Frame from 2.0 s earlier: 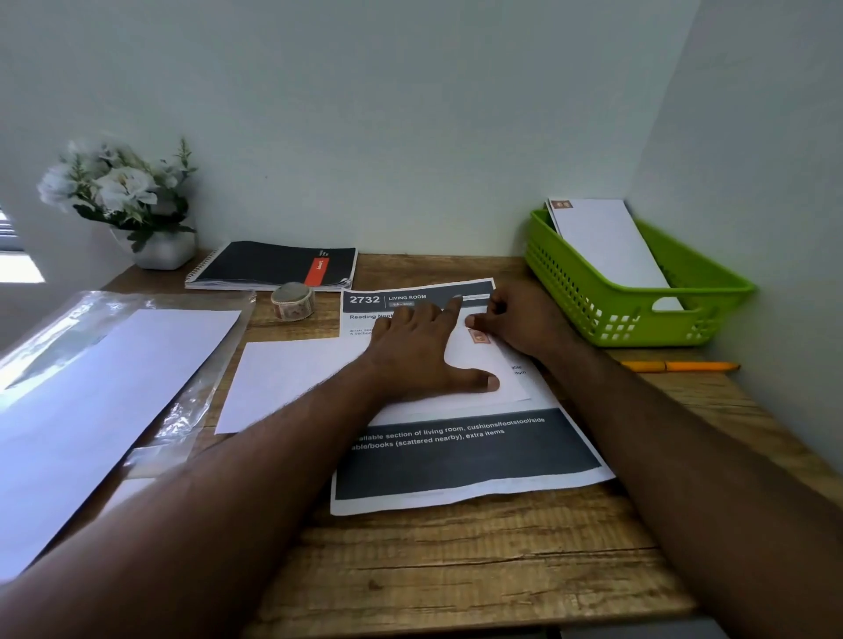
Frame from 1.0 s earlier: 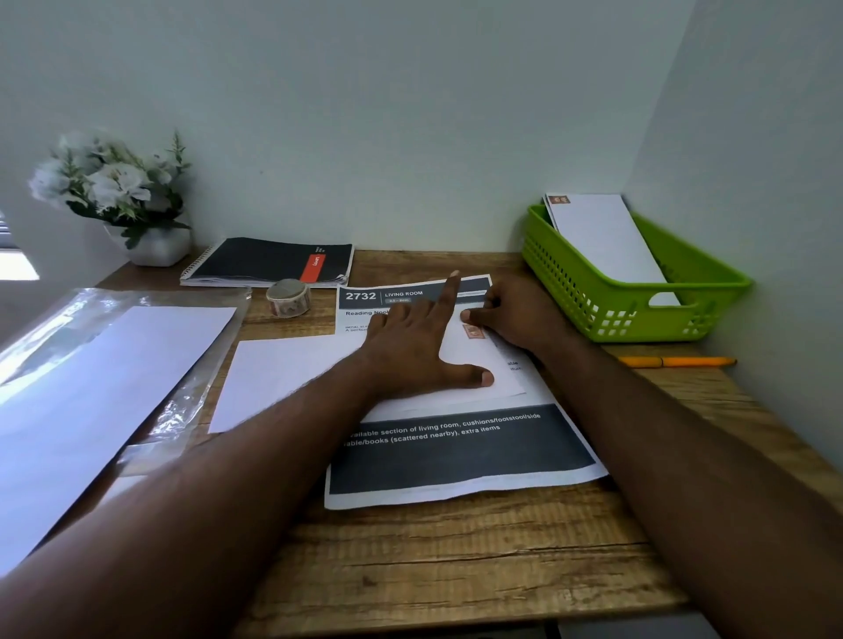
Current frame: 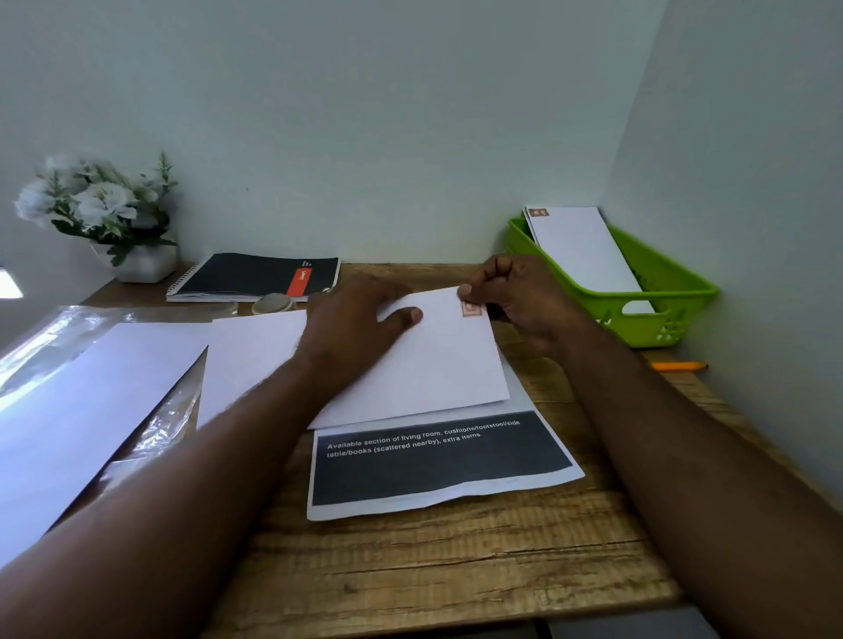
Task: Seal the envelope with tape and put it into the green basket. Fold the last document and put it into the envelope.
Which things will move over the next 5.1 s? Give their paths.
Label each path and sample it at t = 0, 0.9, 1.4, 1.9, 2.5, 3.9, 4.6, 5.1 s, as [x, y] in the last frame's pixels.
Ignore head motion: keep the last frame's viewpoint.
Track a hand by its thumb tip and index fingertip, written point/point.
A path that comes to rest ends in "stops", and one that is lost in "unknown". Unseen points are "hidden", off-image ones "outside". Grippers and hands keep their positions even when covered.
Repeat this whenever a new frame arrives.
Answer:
white envelope with red stamp: [356, 362] [569, 95] [611, 217] [601, 252] [608, 250] [578, 254] stops
printed document: [431, 420] [431, 420] [431, 420] [431, 420] [431, 420] [420, 410] [435, 363] [430, 384]
left hand: [416, 302]/[411, 283] [501, 53]/[503, 44] [557, 185]/[572, 182] [587, 226]/[595, 225] [603, 216]/[596, 216] [390, 322]/[373, 284] [382, 287]/[392, 283] [404, 326]/[415, 322]
right hand: [458, 294]/[472, 289] [612, 202]/[620, 182] [643, 243]/[647, 232] [638, 250]/[641, 259] [649, 236]/[650, 255] [426, 362]/[420, 345] [493, 287]/[484, 270] [427, 332]/[419, 317]

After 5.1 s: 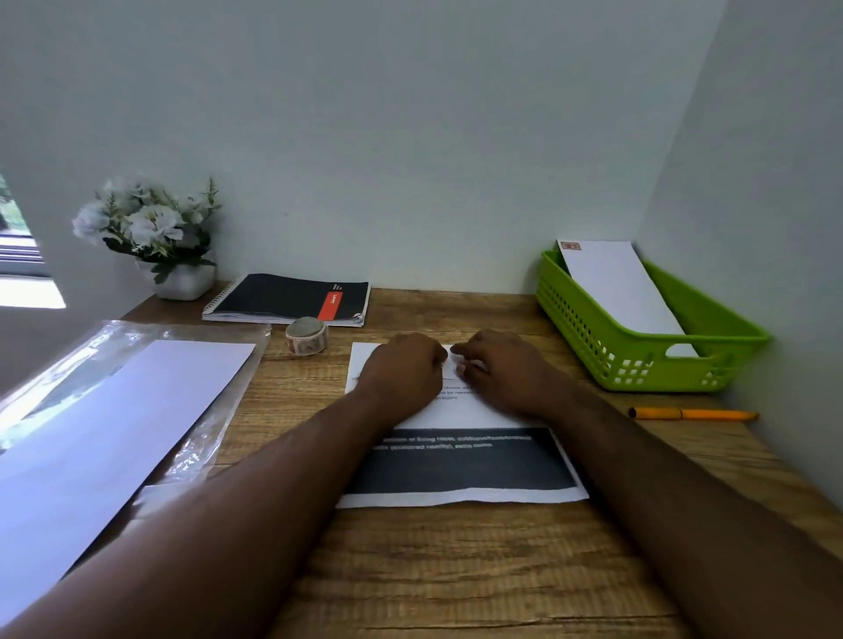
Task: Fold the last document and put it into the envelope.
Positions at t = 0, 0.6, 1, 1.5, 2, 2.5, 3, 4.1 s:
printed document: [456, 416] [454, 418] [446, 414] [446, 424] [453, 369] [451, 380] stops
left hand: [435, 357]/[446, 353] [424, 359]/[423, 347] [374, 348]/[368, 342] [425, 352]/[426, 317] [408, 308]/[419, 302] [423, 354]/[426, 358] [450, 363]/[444, 349] [450, 360]/[437, 336]
right hand: [458, 363]/[450, 348] [477, 354]/[483, 356] [494, 348]/[502, 351] [460, 370]/[476, 354] [488, 317]/[493, 316] [460, 367]/[464, 368] [453, 358]/[441, 340] [489, 357]/[497, 337]

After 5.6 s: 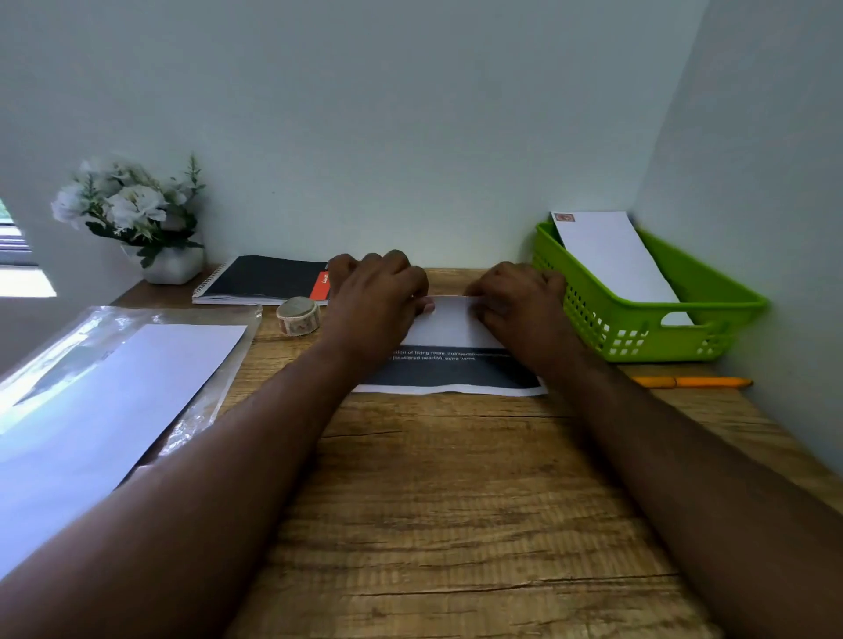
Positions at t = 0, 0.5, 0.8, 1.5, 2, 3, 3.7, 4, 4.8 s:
printed document: [448, 344] [446, 345] [441, 347] [440, 346] [429, 344] [428, 349] [377, 380] stops
plain white envelope: [92, 416] [92, 416] [92, 416] [92, 416] [92, 416] [51, 458] [251, 273] [374, 201] [354, 274]
left hand: [427, 299]/[417, 293] [426, 304]/[416, 329] [431, 330]/[430, 331] [436, 347]/[432, 316] [444, 349]/[447, 318] [270, 361]/[210, 333] [281, 147]/[264, 186] [336, 83]/[353, 110] [324, 231]/[371, 251]
right hand: [476, 310]/[465, 295] [476, 325]/[461, 320] [452, 362]/[441, 354] [445, 340]/[451, 334] [452, 334]/[453, 313] [393, 368]/[377, 342] [367, 363]/[365, 293] [432, 291]/[447, 236] [431, 301]/[422, 277]

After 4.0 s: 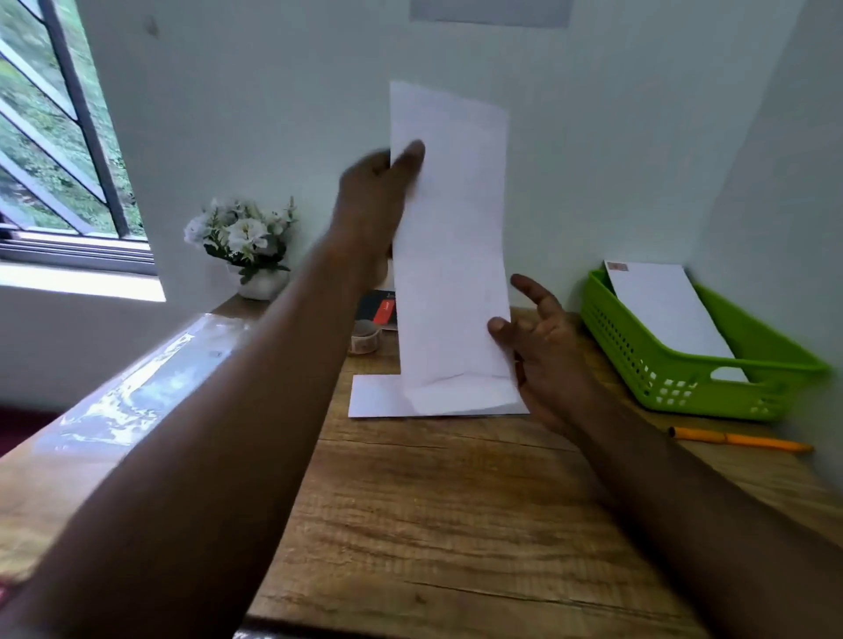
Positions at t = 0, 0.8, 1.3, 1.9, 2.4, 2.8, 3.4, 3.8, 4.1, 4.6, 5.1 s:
printed document: [441, 401] [441, 401] [441, 401] [441, 401] [441, 401] [441, 401] [456, 393] [538, 295] [521, 348] [528, 341] [483, 357]
plain white envelope: [452, 250] [424, 306] [424, 311] [426, 311] [405, 321] [409, 305] [363, 289] [357, 290] [347, 285] [340, 284] [373, 296]
left hand: [426, 154]/[436, 173] [399, 267]/[435, 286] [402, 273]/[450, 296] [432, 278]/[467, 303] [350, 253]/[393, 267] [389, 262]/[423, 283] [344, 259]/[373, 263] [338, 257]/[370, 261] [329, 256]/[365, 265] [323, 253]/[358, 261] [357, 262]/[391, 277]
right hand: [487, 325]/[504, 279] [484, 335]/[478, 312] [481, 325]/[506, 336] [447, 388]/[449, 321] [447, 424]/[444, 326] [444, 418]/[440, 329] [483, 406]/[484, 370] [558, 314]/[548, 300] [553, 341]/[540, 337] [565, 337]/[550, 333] [498, 317]/[478, 328]

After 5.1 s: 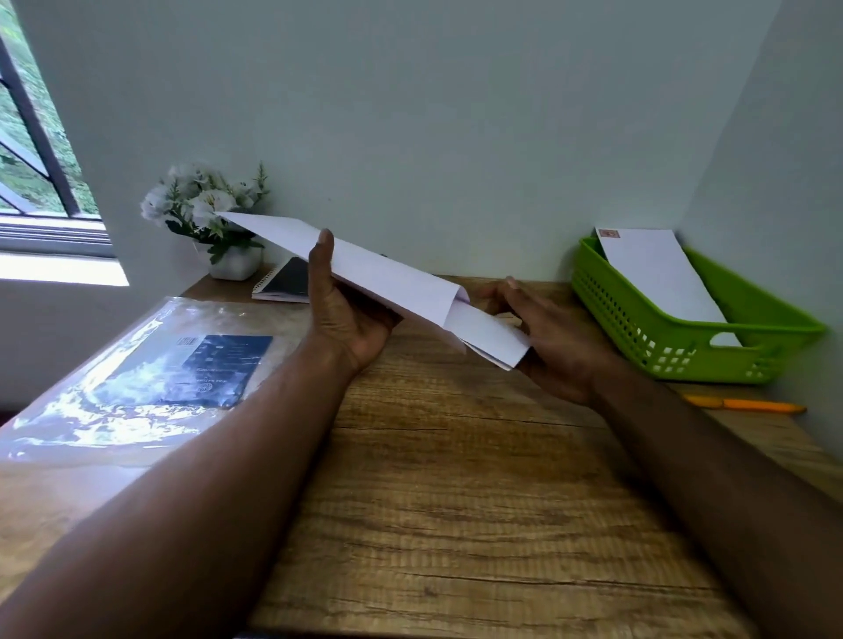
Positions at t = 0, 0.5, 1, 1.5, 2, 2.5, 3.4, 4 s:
printed document: [482, 332] [459, 330] hidden hidden hidden hidden hidden hidden
plain white envelope: [361, 270] [366, 275] [454, 353] [456, 342] [456, 340] [453, 342] [439, 339] [474, 285]
left hand: [340, 234]/[377, 250] [341, 235]/[389, 254] [419, 295]/[395, 274] [451, 391]/[454, 379] [452, 392]/[455, 389] [401, 390]/[403, 388] [432, 395]/[427, 384] [459, 280]/[474, 268]
right hand: [496, 289]/[474, 301] [476, 344]/[491, 305] [448, 408]/[435, 358] [477, 400]/[473, 389] [463, 408]/[454, 399] [505, 415]/[500, 413] [479, 399]/[470, 387] [533, 268]/[538, 279]

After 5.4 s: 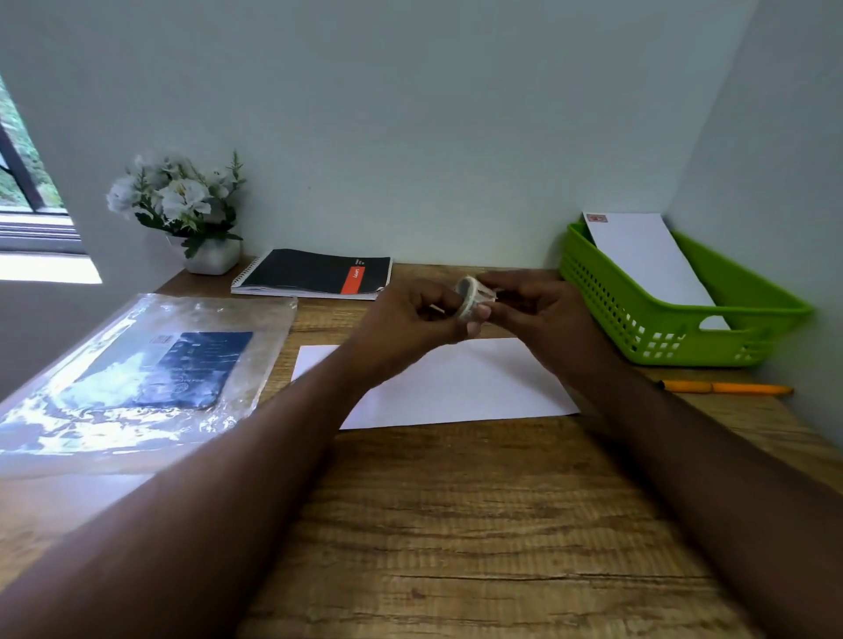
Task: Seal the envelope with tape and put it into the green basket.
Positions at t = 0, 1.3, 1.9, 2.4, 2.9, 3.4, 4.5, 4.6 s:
roll of stamp-patterned tape: [474, 299] [396, 309] [384, 316] stops
small piece of stamp tape: hidden [519, 314] [516, 340] [517, 342] [521, 344] stops
left hand: [478, 328]/[475, 321] [410, 319]/[409, 266] [500, 374]/[489, 332] stops
right hand: [475, 308]/[477, 273] [517, 312]/[524, 313] [519, 337]/[516, 336] [521, 340]/[516, 339] [520, 341]/[516, 340] [520, 357]/[510, 341] [544, 354]/[522, 355] [541, 348]/[525, 349]

